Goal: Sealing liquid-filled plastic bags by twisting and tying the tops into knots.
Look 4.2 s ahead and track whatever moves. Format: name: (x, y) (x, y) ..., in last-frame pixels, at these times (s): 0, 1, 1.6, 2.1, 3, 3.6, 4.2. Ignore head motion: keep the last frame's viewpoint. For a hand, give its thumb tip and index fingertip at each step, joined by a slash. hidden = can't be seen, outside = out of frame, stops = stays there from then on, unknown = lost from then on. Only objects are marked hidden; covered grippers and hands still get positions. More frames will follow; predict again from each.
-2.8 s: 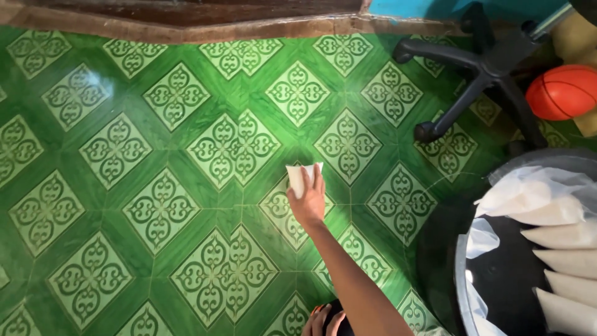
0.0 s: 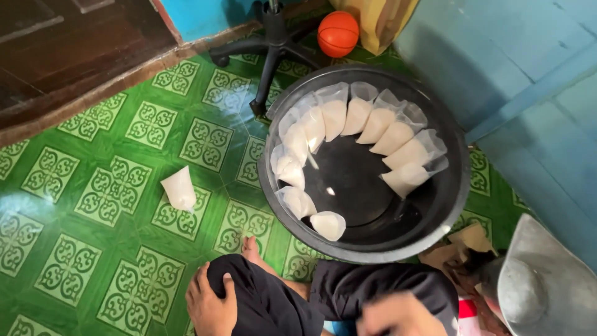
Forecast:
plastic bag of white liquid: (327, 225) (326, 221) (310, 260) outside (232, 300) outside outside
left hand: (228, 278)/(207, 265) (233, 274)/(211, 260) (279, 300)/(247, 267) outside/(265, 319) outside/(222, 304) outside/(233, 319) outside/(244, 335)
right hand: (370, 328)/(389, 332) (344, 222)/(352, 232) (342, 246)/(366, 277) (305, 293)/(305, 324) (270, 331)/(259, 284) outside outside/(260, 333)

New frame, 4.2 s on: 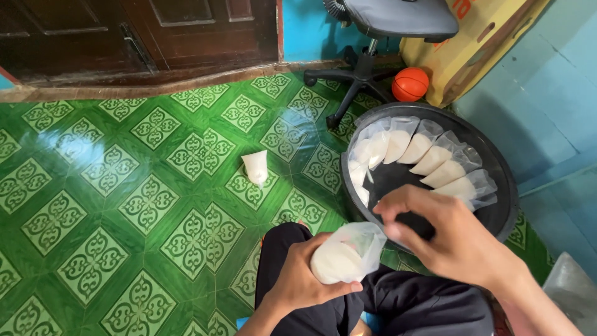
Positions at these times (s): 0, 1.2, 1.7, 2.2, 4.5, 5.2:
plastic bag of white liquid: (345, 256) (337, 271) (331, 271) (333, 284) (329, 272) (321, 270)
left hand: (356, 288)/(347, 246) (348, 296)/(345, 259) (343, 288)/(334, 259) (355, 305)/(341, 283) (335, 300)/(336, 267) (344, 288)/(333, 270)
right hand: (389, 231)/(388, 223) (383, 282)/(385, 279) (395, 274)/(392, 206) (335, 257)/(362, 262) (347, 303)/(327, 288) (317, 238)/(337, 235)

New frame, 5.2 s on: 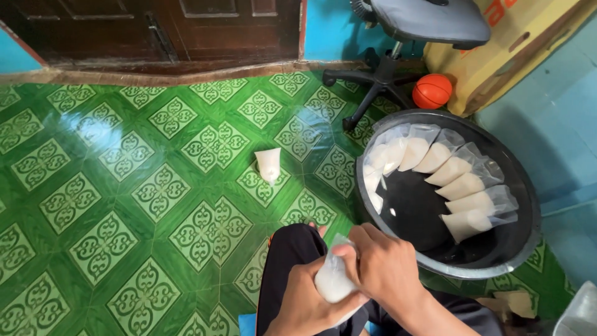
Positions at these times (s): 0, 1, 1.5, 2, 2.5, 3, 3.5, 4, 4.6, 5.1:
plastic bag of white liquid: (337, 277) (313, 257) (293, 227) (302, 236) (304, 237) (302, 242) stops
left hand: (360, 298)/(350, 278) (327, 271)/(314, 246) (308, 238)/(293, 224) (312, 248)/(300, 236) (311, 252)/(306, 235) (313, 248)/(302, 217) (288, 222)/(290, 220) (296, 243)/(293, 222) (285, 236)/(281, 234) (298, 240)/(285, 228)
right hand: (336, 244)/(355, 242) outside/(343, 321) unknown

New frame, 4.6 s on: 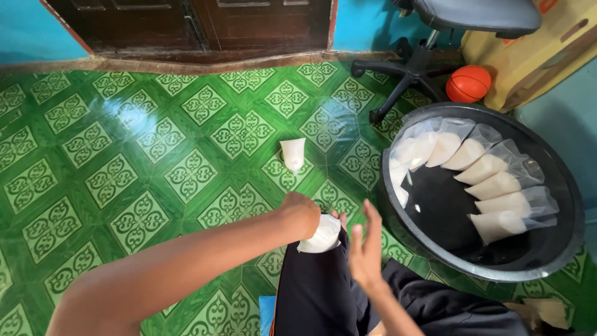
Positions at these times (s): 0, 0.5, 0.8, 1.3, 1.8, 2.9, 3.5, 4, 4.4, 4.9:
plastic bag of white liquid: (321, 234) (321, 236) (324, 229) (323, 230) (325, 224) (327, 230) (331, 234) (329, 243) (341, 240) (341, 244)
left hand: (305, 225)/(301, 224) (318, 230)/(305, 218) (321, 228)/(306, 215) (319, 230)/(307, 217) (312, 225)/(311, 219) (319, 218)/(315, 221) (323, 230)/(312, 224) (325, 226)/(314, 237) (314, 233)/(318, 237) (328, 245)/(313, 237)
right hand: (352, 228)/(364, 207) (312, 310)/(334, 279) (344, 324)/(341, 302) (333, 226)/(331, 216) (332, 233)/(332, 206) (342, 217)/(346, 220) (345, 219)/(354, 226) (337, 231)/(352, 234) (363, 234)/(367, 235) (359, 247)/(378, 251)

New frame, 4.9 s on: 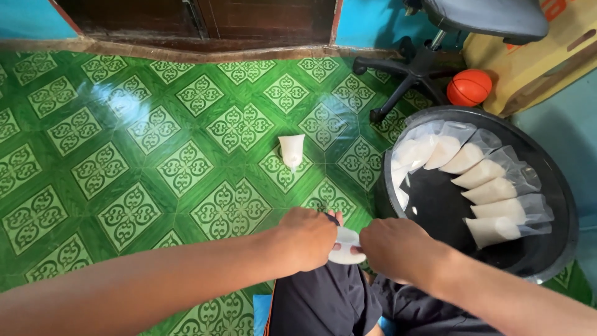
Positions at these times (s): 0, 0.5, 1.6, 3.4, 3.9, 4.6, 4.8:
plastic bag of white liquid: (346, 246) (338, 256) (330, 239) hidden (369, 274) (385, 275) (382, 270)
left hand: (333, 247)/(318, 238) (341, 227)/(325, 254) (325, 239)/(325, 258) (400, 314)/(391, 321) (348, 254)/(349, 246) (389, 241)/(356, 252) (379, 250)/(372, 253)
right hand: (364, 250)/(383, 254) (347, 231)/(374, 256) (340, 243)/(339, 255) (433, 317)/(434, 318) (397, 241)/(380, 229) (401, 236)/(409, 246) (396, 245)/(404, 256)

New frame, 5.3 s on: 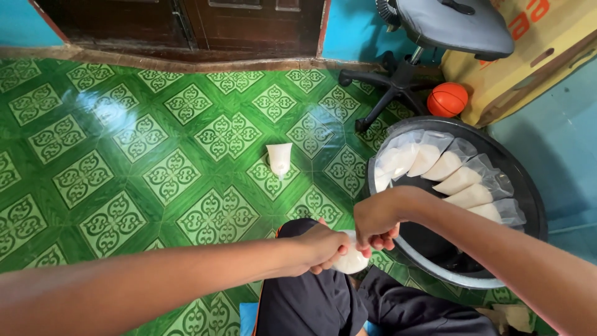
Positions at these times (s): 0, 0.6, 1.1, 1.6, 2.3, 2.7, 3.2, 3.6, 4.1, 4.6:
plastic bag of white liquid: (351, 255) (323, 243) (316, 244) (319, 236) (450, 288) (387, 262) (335, 239) (312, 237) (308, 246) (309, 248)
left hand: (343, 247)/(337, 250) (322, 244)/(324, 250) (313, 242)/(316, 257) (318, 226)/(316, 239) (408, 309)/(408, 305) (339, 318)/(333, 321) (324, 225)/(313, 235) (312, 234)/(312, 232) (307, 244)/(309, 240) (309, 245)/(307, 246)
right hand: (368, 246)/(372, 255) (331, 240)/(326, 251) (325, 243)/(320, 254) (331, 234)/(322, 240) (399, 278)/(401, 296) (381, 299)/(390, 298) (357, 230)/(355, 229) (322, 233)/(329, 245) (315, 243)/(318, 249) (316, 246)/(319, 252)

